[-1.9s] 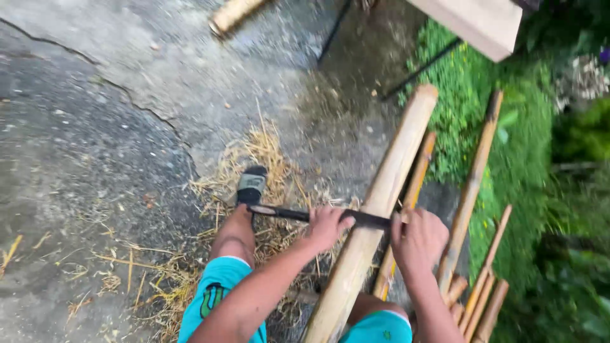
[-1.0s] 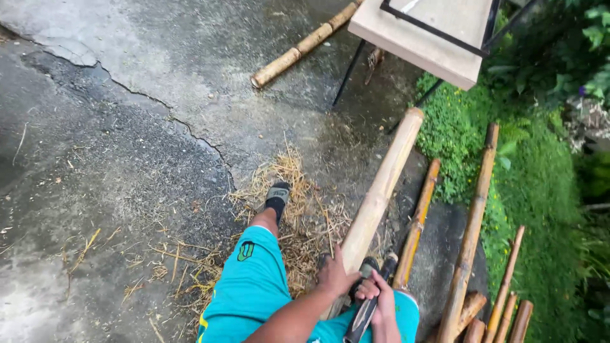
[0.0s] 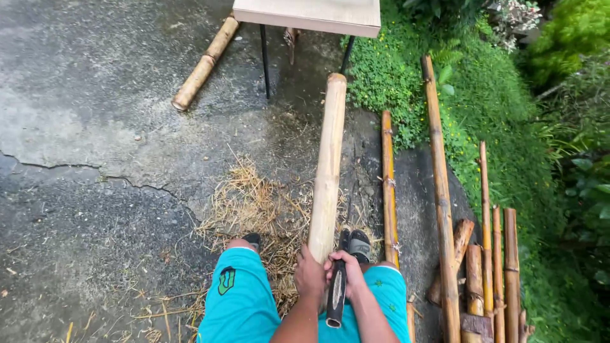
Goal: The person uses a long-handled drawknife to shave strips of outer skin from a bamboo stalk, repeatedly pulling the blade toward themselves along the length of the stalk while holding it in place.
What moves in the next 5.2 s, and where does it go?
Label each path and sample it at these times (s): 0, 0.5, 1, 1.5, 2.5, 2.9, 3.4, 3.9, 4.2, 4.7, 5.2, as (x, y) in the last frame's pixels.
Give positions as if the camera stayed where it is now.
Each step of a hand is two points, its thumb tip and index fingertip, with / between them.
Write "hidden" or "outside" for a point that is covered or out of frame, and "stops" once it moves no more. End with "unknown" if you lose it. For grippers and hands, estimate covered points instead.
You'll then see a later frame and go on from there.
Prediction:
long-handled knife: (341, 255) (341, 253) (339, 251) (339, 249) (347, 227) (374, 184) (372, 209) (387, 186) (386, 188) (385, 197) (376, 213)
left hand: (324, 258)/(303, 245) (327, 257)/(303, 246) (325, 256)/(302, 246) (327, 259)/(301, 246) (327, 259)/(305, 245) (335, 252)/(302, 245) stops
right hand: (334, 254)/(330, 263) (334, 253)/(332, 258) (332, 253)/(330, 259) (332, 252)/(330, 257) (337, 247)/(331, 240) (360, 183)/(366, 193) (364, 212)/(375, 211) (386, 186)/(394, 189) (388, 188)/(395, 191) (380, 200)/(386, 199) (370, 217)/(376, 214)

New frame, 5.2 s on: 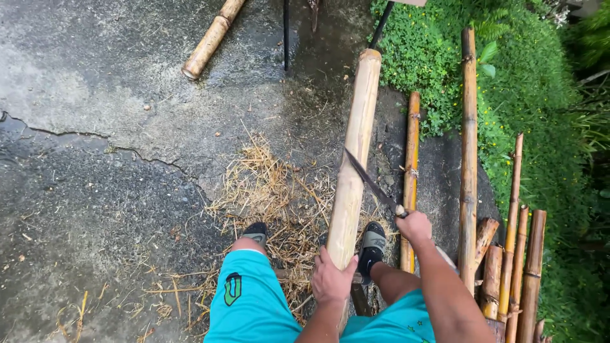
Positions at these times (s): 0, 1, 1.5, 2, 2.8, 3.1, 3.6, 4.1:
long-handled knife: (402, 213) (420, 180) (408, 262) (407, 256) (311, 195) (296, 180) (290, 176) (290, 175)
left hand: (356, 258)/(320, 246) (356, 254)/(321, 246) (349, 249)/(319, 233) (366, 253)/(362, 251) (351, 188)/(334, 192) (341, 180)/(318, 180) (338, 183)/(313, 180) (336, 186)/(312, 182)
right hand: (396, 217)/(402, 214) (417, 184)/(423, 186) (403, 252)/(396, 261) (402, 247)/(399, 255) (387, 212)/(389, 208) (371, 179)/(374, 172) (361, 188)/(366, 190) (362, 190)/(365, 193)

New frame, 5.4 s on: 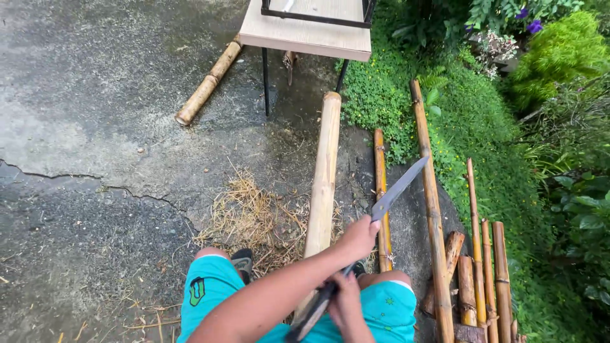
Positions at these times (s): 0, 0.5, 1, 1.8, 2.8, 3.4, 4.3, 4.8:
pale shaved bamboo pole: (322, 205) (317, 204) (319, 200) (320, 196) (322, 185) (326, 181) (326, 174) (324, 175)
long-handled knife: (362, 238) (375, 261) (374, 251) (349, 239) (385, 153) (373, 141) (377, 125) (383, 120)
left hand: (375, 219)/(368, 228) (326, 256)/(309, 221) (330, 241)/(300, 225) (324, 233)/(300, 226) (334, 182)/(303, 172) stops
right hand: (333, 272)/(331, 269) (370, 260)/(371, 274) (363, 256)/(366, 268) (343, 254)/(346, 265) (376, 163)/(378, 169) (369, 144)/(381, 147) (378, 128)/(384, 129) (383, 126)/(388, 129)

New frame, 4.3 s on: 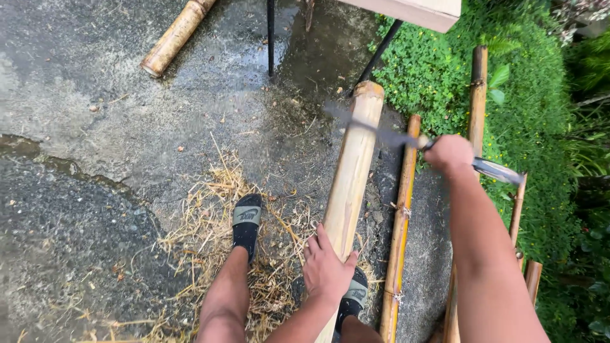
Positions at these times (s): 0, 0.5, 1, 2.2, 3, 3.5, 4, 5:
long-handled knife: (429, 146) (438, 137) (411, 157) (409, 154) (438, 131) (437, 124) (443, 131) (437, 133)
right hand: (430, 152)/(437, 153) (436, 147)/(442, 151) (409, 159)/(414, 156) (404, 161)/(410, 164) (439, 137)/(450, 136) (435, 132)/(445, 134) (441, 140)/(450, 143) (433, 139)/(443, 144)

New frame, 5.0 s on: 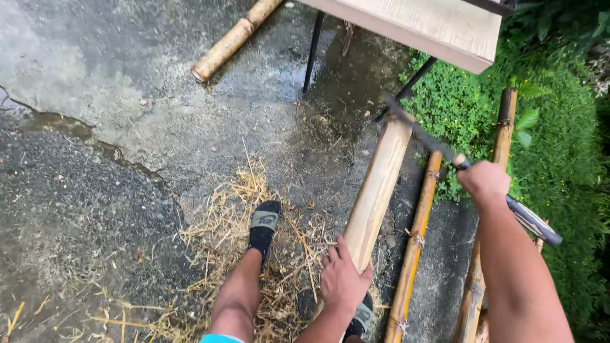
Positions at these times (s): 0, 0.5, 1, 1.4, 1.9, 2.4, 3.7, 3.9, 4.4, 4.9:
pale shaved bamboo pole: (362, 231) (362, 227) (363, 227) (362, 231) (363, 231) (365, 235) (354, 267) (356, 265) (362, 266) (360, 268)
long-handled knife: (467, 168) (474, 147) (500, 157) (480, 150) (476, 145) (470, 155) outside outside (365, 333) (361, 334)
left hand: (368, 267)/(335, 236) (367, 268)/(335, 237) (368, 267)/(336, 236) (368, 266)/(336, 235) (369, 268)/(336, 237) (370, 270)/(336, 238) (357, 258)/(338, 241) (355, 256)/(342, 240) (379, 273)/(344, 248) (378, 281)/(341, 247)
right hand: (463, 172)/(472, 179) (469, 156)/(480, 159) (495, 166)/(510, 170) (477, 159)/(488, 163) (478, 150)/(487, 154) (473, 157)/(483, 159) (355, 341)/outside (366, 331)/outside (362, 316)/(363, 329) (362, 314)/(363, 326)

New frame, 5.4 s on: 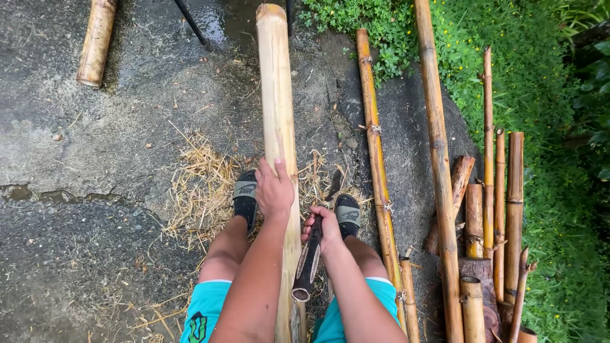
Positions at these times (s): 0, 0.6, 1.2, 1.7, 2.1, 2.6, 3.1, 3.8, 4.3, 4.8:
pale shaved bamboo pole: (282, 167) (280, 164) (279, 166) (276, 169) (296, 176) (300, 180) (295, 191) (294, 183) (282, 184) (281, 192)
long-handled knife: (317, 224) (316, 223) (317, 219) (319, 222) (323, 226) (328, 238) (323, 239) (319, 218) (321, 211) (330, 264)
left hand: (277, 159)/(261, 156) (295, 162)/(259, 157) (292, 159)/(257, 157) (278, 157)/(258, 156) (269, 203)/(285, 200) (271, 193)/(276, 197) (271, 189)/(275, 188) (278, 184)/(290, 177) (288, 239)/(266, 225) (303, 268)/(263, 244)
right hand: (313, 207)/(317, 216) (312, 207)/(315, 216) (311, 206)/(314, 215) (312, 201)/(315, 215) (317, 199)/(309, 205) (321, 206)/(313, 206) (315, 204)/(310, 201) (313, 197)/(307, 202) (312, 203)/(315, 215) (317, 263)/(320, 277)

